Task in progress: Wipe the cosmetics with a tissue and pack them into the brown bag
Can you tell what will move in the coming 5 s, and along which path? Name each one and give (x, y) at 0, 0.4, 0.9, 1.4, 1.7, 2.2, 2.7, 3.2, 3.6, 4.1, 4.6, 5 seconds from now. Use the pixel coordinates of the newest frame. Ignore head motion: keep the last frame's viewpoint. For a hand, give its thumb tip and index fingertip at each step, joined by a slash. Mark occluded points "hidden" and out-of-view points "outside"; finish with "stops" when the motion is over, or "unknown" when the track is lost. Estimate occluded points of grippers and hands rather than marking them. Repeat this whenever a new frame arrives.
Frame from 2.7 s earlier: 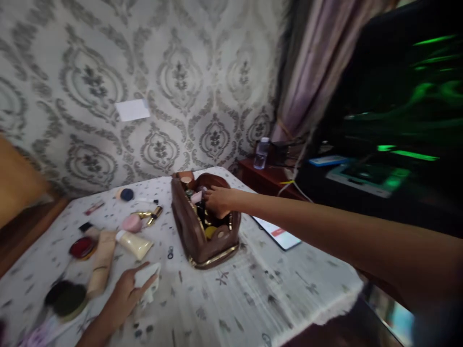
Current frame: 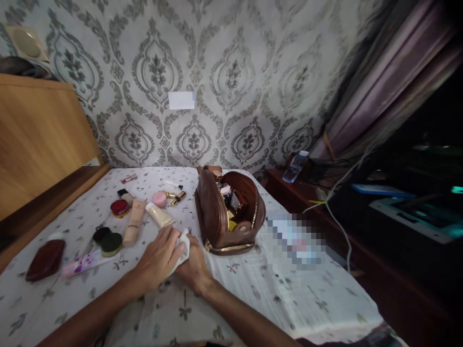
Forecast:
white tissue: (183, 248) (180, 246) (185, 250) (184, 247) (180, 236) (174, 242) (156, 251) (172, 244) (164, 251) (161, 254) (158, 261) (161, 253)
cream jar with dark blue lid: hidden hidden hidden hidden hidden hidden (163, 253) (174, 250) (169, 254) (168, 245) stops
left hand: (182, 242)/(182, 243) (180, 241)/(182, 241) (182, 247)/(188, 243) (182, 246)/(186, 243) (178, 241)/(183, 236) (174, 234)/(169, 242) (164, 228)/(163, 230) (177, 244)/(180, 230) (172, 230)/(171, 238) (169, 230)/(178, 232) (167, 226)/(175, 239) (168, 230)/(171, 231)
right hand: (169, 259)/(169, 242) (224, 185)/(219, 193) (209, 164)/(210, 175) (210, 158)/(215, 170) (193, 213)/(191, 220) (170, 259)/(172, 242) (169, 270)/(167, 236) (174, 259)/(176, 233) (167, 266)/(171, 239) (167, 255)/(182, 232) stops

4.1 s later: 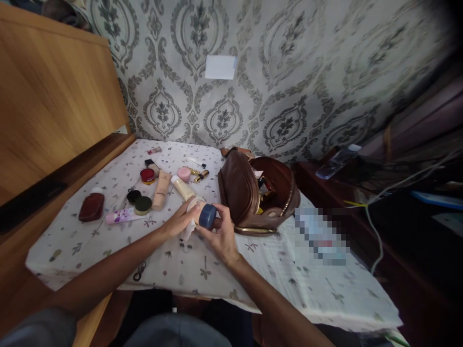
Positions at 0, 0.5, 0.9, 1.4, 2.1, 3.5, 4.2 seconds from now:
white tissue: (190, 222) (188, 227) (189, 222) (200, 215) (201, 211) (188, 228) hidden
left hand: (201, 203)/(206, 206) (199, 199)/(203, 212) (197, 203)/(198, 205) (210, 228)/(212, 212) (209, 225)/(208, 212) (197, 212)/(199, 203) unknown
right hand: (196, 224)/(210, 207) (199, 223)/(207, 205) (197, 224)/(207, 206) (197, 227)/(211, 199) (195, 229)/(214, 196) (195, 229)/(203, 203) (193, 234)/(207, 205)

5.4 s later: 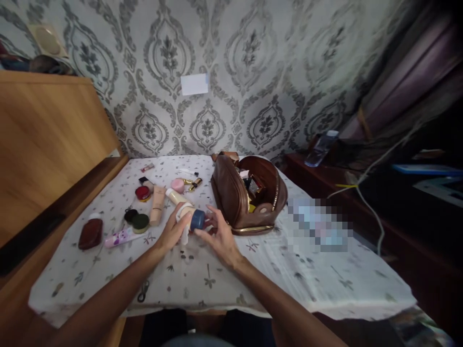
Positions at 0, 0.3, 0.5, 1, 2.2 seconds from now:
white tissue: (185, 226) (184, 228) (184, 225) (191, 220) (195, 212)
left hand: (191, 212)/(193, 209) (193, 214)/(194, 210) (190, 210)/(194, 209) (199, 230)/(201, 217) (204, 236)/(203, 211)
right hand: (196, 229)/(201, 210) (195, 232)/(198, 214) (193, 234)/(200, 210) (196, 230)/(196, 226) (203, 221)/(203, 222)

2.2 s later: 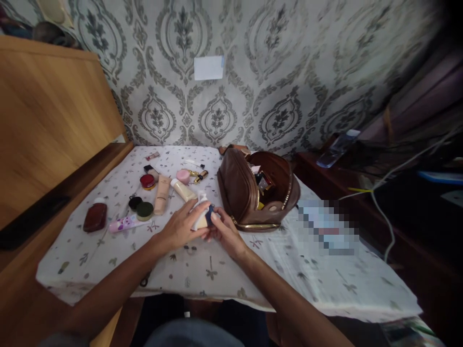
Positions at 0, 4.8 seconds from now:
cream jar with dark blue lid: (205, 218) (256, 159)
right hand: (210, 214)/(208, 215) (257, 155)/(253, 157)

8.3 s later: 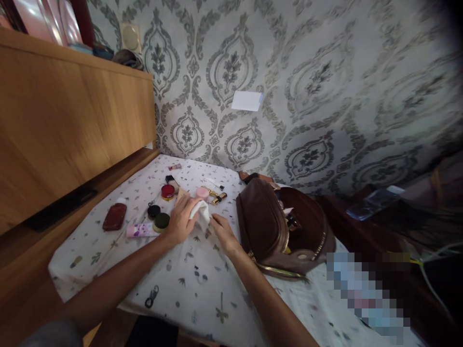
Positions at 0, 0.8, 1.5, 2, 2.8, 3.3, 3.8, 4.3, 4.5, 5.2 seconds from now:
white tissue: (201, 213) (196, 219) (227, 234) (225, 236) (236, 256) (208, 224) (203, 229) (196, 231) (208, 229) (210, 234)
pale yellow tube with white cap: (205, 220) (205, 234) (224, 216) (224, 221) (228, 227) (218, 235) (210, 250) (203, 252) (200, 250) (206, 248)
left hand: (199, 210)/(205, 202) (201, 205)/(203, 203) (216, 233)/(228, 218) (214, 233)/(225, 218) (221, 250)/(242, 243) (206, 216)/(208, 211) (203, 210)/(197, 226) (202, 208)/(192, 223) (206, 211)/(196, 225) (212, 226)/(199, 233)
right hand: (206, 218)/(202, 223) (207, 241)/(200, 231) (222, 227)/(224, 217) (226, 222)/(219, 220) (237, 219)/(224, 226) (224, 228)/(224, 223) (211, 236)/(205, 232) (206, 246)/(201, 233) (205, 246)/(206, 229) (217, 259)/(217, 242)

